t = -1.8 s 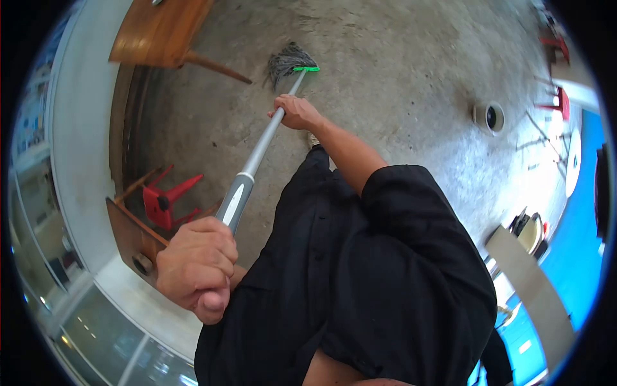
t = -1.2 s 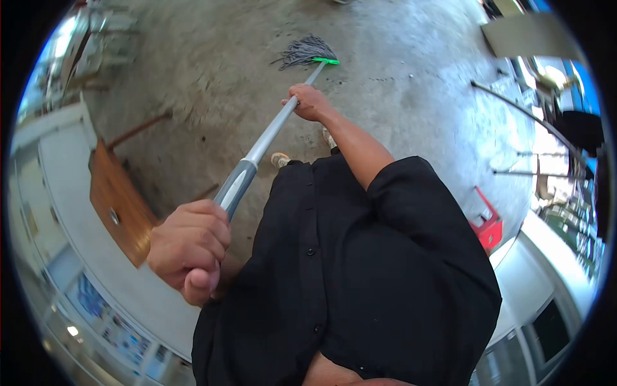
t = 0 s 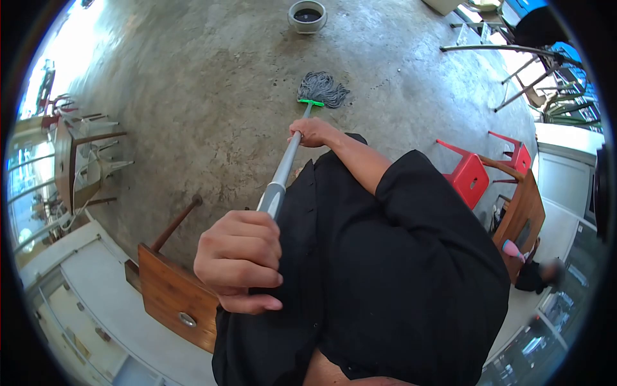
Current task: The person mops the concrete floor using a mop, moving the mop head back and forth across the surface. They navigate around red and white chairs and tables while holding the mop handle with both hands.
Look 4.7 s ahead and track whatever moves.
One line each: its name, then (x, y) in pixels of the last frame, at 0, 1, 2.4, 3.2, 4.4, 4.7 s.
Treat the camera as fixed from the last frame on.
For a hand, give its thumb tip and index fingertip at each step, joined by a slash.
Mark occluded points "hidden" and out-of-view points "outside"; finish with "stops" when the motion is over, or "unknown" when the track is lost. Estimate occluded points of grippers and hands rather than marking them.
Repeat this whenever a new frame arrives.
string mop with gray handle and green clamp: (295, 141) outside outside (243, 112) outside outside
right hand: (290, 143)/(297, 137) (388, 17)/(399, 22) outside (265, 139)/(265, 145) outside (229, 6)/(229, 12)

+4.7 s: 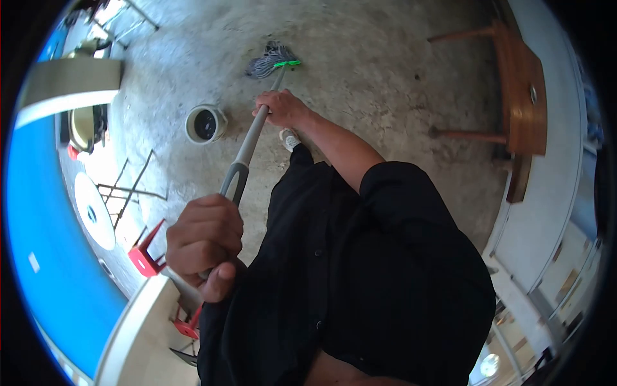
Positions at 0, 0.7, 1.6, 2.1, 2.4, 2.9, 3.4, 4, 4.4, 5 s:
string mop with gray handle and green clamp: (261, 115) (443, 180) (241, 269) (292, 287) (381, 278) (402, 284) (292, 316) (268, 343) (342, 335) (381, 329)
left hand: (234, 272)/(223, 258) (445, 235)/(433, 236) (260, 354)/(252, 359) (311, 369)/(302, 368) (370, 354)/(360, 352) (384, 344)/(375, 345) (292, 378)/(284, 378) outside (346, 385)/outside (369, 373)/(360, 375)
right hand: (255, 114)/(263, 109) (425, 158)/(430, 160) (244, 228)/(247, 222) (280, 242)/(285, 235) (364, 234)/(370, 232) (392, 245)/(397, 246) (284, 273)/(289, 269) (261, 311)/(263, 304) (326, 299)/(331, 294) (374, 294)/(379, 292)

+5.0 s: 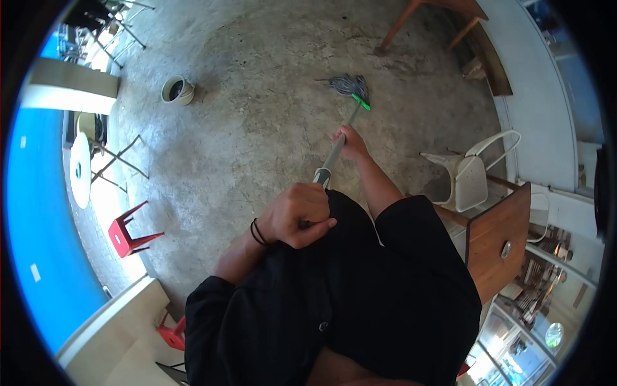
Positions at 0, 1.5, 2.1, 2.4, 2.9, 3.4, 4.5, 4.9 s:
string mop with gray handle and green clamp: (339, 144) (282, 257) (378, 255) (301, 271) (202, 321) (243, 324) (288, 319) (210, 350)
left hand: (331, 220)/(303, 222) (296, 359)/(281, 361) (350, 326)/(335, 328) (285, 357)/(271, 358) (227, 385)/outside outside (279, 385)/outside outside
right hand: (330, 137)/(339, 137) (279, 227)/(286, 223) (369, 225)/(377, 225) (301, 233)/(310, 231) (209, 296)/(212, 289) (244, 293)/(249, 287) (291, 280)/(298, 278) (217, 319)/(220, 315)

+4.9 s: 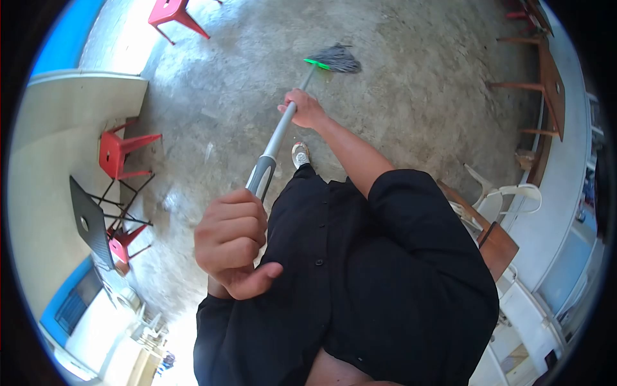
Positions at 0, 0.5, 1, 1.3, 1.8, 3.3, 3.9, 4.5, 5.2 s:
string mop with gray handle and green clamp: (289, 111) (325, 159) (443, 222) (439, 241) (347, 207) (406, 277) (265, 268) (220, 296) (375, 317)
left hand: (284, 262)/(248, 251) (337, 304)/(310, 303) (432, 297)/(424, 295) (431, 293)/(423, 291) (319, 317)/(292, 316) (387, 334)/(376, 331) (237, 363)/(221, 352) (226, 385)/(219, 375) (353, 379)/(343, 373)
right hand: (280, 108)/(290, 105) (303, 141)/(312, 137) (418, 191)/(422, 193) (421, 212)/(425, 216) (332, 173)/(341, 173) (393, 242)/(398, 246) (267, 221)/(277, 220) (223, 256)/(224, 249) (366, 275)/(370, 273)

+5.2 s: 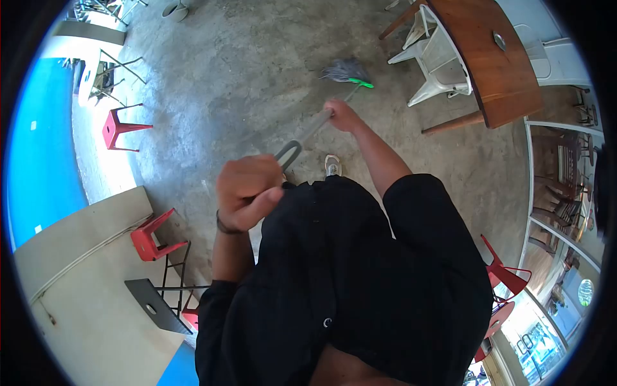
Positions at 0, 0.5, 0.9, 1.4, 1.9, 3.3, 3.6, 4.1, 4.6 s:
string mop with gray handle and green clamp: (325, 116) (277, 167) (182, 246) (191, 275) (290, 219) (232, 269) (230, 288) (247, 273) (336, 283)
left hand: (277, 192)/(262, 198) (232, 259)/(214, 265) (179, 330)/(175, 329) (201, 360)/(196, 355) (280, 327)/(261, 327) outside outside (266, 367)/(259, 368) (363, 356)/(348, 360)
right hand: (324, 117)/(325, 112) (290, 151)/(299, 147) (205, 223)/(210, 215) (211, 252)/(214, 244) (297, 186)/(303, 182) (230, 273)/(227, 265) (230, 295)/(229, 288) (241, 280)/(246, 273) (318, 256)/(329, 246)

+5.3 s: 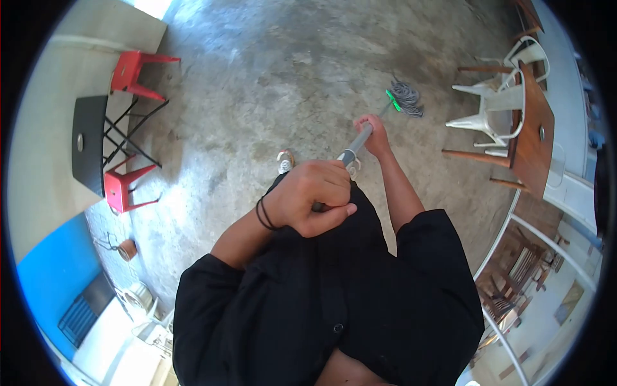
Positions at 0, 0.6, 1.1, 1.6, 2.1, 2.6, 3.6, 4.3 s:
string mop with gray handle and green clamp: (365, 133) (180, 160) (287, 183) (436, 212) (402, 221) (218, 241) (352, 275) (400, 258)
left hand: (344, 204)/(315, 204) (165, 269)/(151, 267) (247, 319)/(243, 310) (434, 281)/(421, 279) (386, 296)/(368, 294) (204, 332)/(197, 330) (350, 366)/(353, 365) outside
right hand: (354, 124)/(361, 123) (196, 157)/(205, 148) (282, 162)/(286, 155) (410, 183)/(416, 186) (383, 186)/(390, 191) (229, 204)/(239, 200) (336, 229)/(347, 228) (394, 250)/(398, 253)

